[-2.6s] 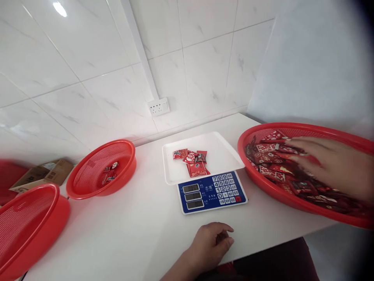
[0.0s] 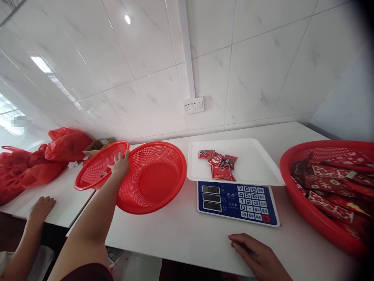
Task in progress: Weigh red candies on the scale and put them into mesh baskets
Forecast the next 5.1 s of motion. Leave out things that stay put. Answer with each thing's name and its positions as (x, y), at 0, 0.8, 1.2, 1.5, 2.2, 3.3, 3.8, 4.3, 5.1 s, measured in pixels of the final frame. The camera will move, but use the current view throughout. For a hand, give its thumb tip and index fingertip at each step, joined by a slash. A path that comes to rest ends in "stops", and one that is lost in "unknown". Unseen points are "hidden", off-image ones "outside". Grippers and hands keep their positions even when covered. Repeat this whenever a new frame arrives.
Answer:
red mesh basket: (151, 177) (151, 177) (151, 177) (151, 177) (151, 177) (151, 177) (156, 175) (140, 159) (137, 159)
small red candy packet: (206, 155) (208, 155) (188, 151) hidden hidden hidden hidden hidden hidden
bunch of red candy packets: (223, 161) (223, 161) (223, 161) (223, 161) (227, 157) (150, 160) stops
square red candy packet: (221, 173) (221, 173) (221, 173) (221, 173) (221, 173) (219, 165) hidden hidden hidden
left hand: (128, 161)/(128, 151) (202, 160)/(210, 152) (184, 157)/(191, 149) (211, 158)/(210, 151) (235, 165)/(233, 156) (220, 170)/(225, 160) (164, 204)/(165, 191) (149, 176)/(148, 166) (179, 170)/(178, 165)
right hand: (233, 244)/(227, 241) (234, 242)/(226, 238) (235, 244)/(228, 240) (233, 242)/(226, 240) (235, 244)/(226, 241) (236, 247)/(227, 243) (235, 249)/(226, 247) (233, 246)/(226, 244) (337, 209)/(315, 187)

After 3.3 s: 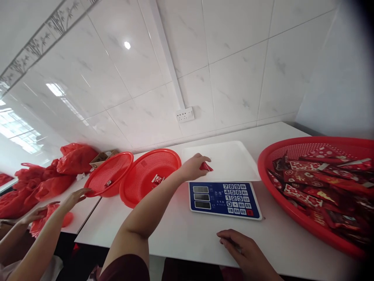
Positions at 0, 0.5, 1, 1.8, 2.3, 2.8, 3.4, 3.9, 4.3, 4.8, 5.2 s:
red mesh basket: (150, 178) (151, 179) (138, 166) (135, 166) stops
red polka-dot candy packet: hidden hidden hidden hidden hidden hidden (275, 152) (195, 165) stops
red and black candy packet: hidden hidden hidden hidden hidden hidden hidden (214, 156) (207, 158) stops
left hand: (205, 171)/(209, 162) (159, 205)/(161, 193) (147, 181)/(146, 172) (172, 173)/(172, 169) (173, 173)/(174, 171) (174, 173)/(176, 171) (173, 174)/(176, 174) (172, 174)/(175, 174) (173, 175)/(176, 175) stops
right hand: (221, 238)/(215, 237) (220, 241)/(215, 241) (219, 238)/(214, 238) (304, 198)/(288, 180) (310, 183)/(298, 175) (331, 169)/(338, 165) (294, 145)/(305, 154) (210, 148)/(222, 159) (225, 151)/(227, 151) (336, 166)/(332, 153) (287, 171)/(295, 175)

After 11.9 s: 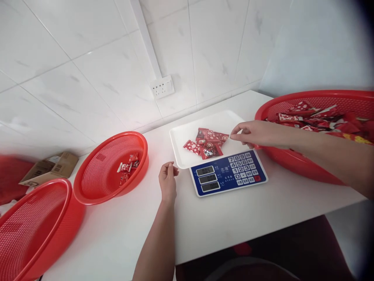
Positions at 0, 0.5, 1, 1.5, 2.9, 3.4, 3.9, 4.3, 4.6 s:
right hand: (226, 138)/(232, 140) (244, 147)/(236, 141) (243, 145)/(235, 131) (244, 145)/(233, 133) unknown

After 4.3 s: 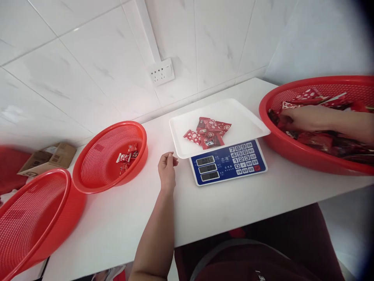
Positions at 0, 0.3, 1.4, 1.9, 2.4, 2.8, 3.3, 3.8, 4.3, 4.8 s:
red mesh basket: (34, 222) (34, 222) (34, 222) (34, 222) (34, 222) (34, 222) (34, 222) (34, 222) (17, 250) (132, 233)
small red-orange candy: hidden (299, 102) (201, 131) (201, 131) (201, 131) (197, 123) hidden hidden hidden hidden
left hand: (171, 154)/(174, 154) (171, 154)/(174, 154) (170, 154)/(173, 154) (166, 154)/(168, 153) (205, 138)/(200, 124) (206, 128)/(201, 117) (254, 118)/(240, 96) (103, 185)/(96, 180) (80, 207)/(55, 201) (118, 173)/(111, 170)
right hand: (283, 126)/(286, 123) (291, 109)/(292, 103) (238, 127)/(231, 131) (242, 192)/(251, 205) (242, 194)/(246, 204) (244, 197)/(247, 206) (245, 198)/(245, 205) (243, 200)/(242, 205) (244, 198)/(244, 206) (246, 198)/(245, 205)

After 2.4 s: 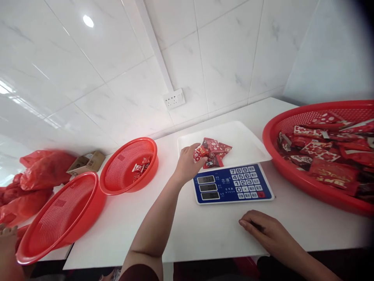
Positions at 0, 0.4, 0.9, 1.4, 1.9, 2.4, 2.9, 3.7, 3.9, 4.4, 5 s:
red mesh basket: (129, 165) (129, 165) (129, 165) (129, 165) (129, 165) (129, 165) (112, 165) (76, 191) stops
red mesh basket: (61, 216) (61, 216) (61, 216) (61, 216) (62, 227) (137, 236) (131, 221) (134, 199) stops
red polka-dot candy packet: (197, 155) (197, 155) (197, 155) (197, 155) (197, 155) (197, 155) (197, 155) (197, 155) (197, 156) (147, 186) (147, 186)
left hand: (204, 158)/(201, 145) (206, 149)/(203, 139) (245, 145)/(234, 124) (120, 188)/(116, 183) (102, 203)/(88, 196) (132, 180)/(127, 177) (116, 186)/(109, 185) (190, 165)/(201, 147) (193, 161)/(199, 146) (203, 168)/(204, 165) (172, 171)/(173, 169)

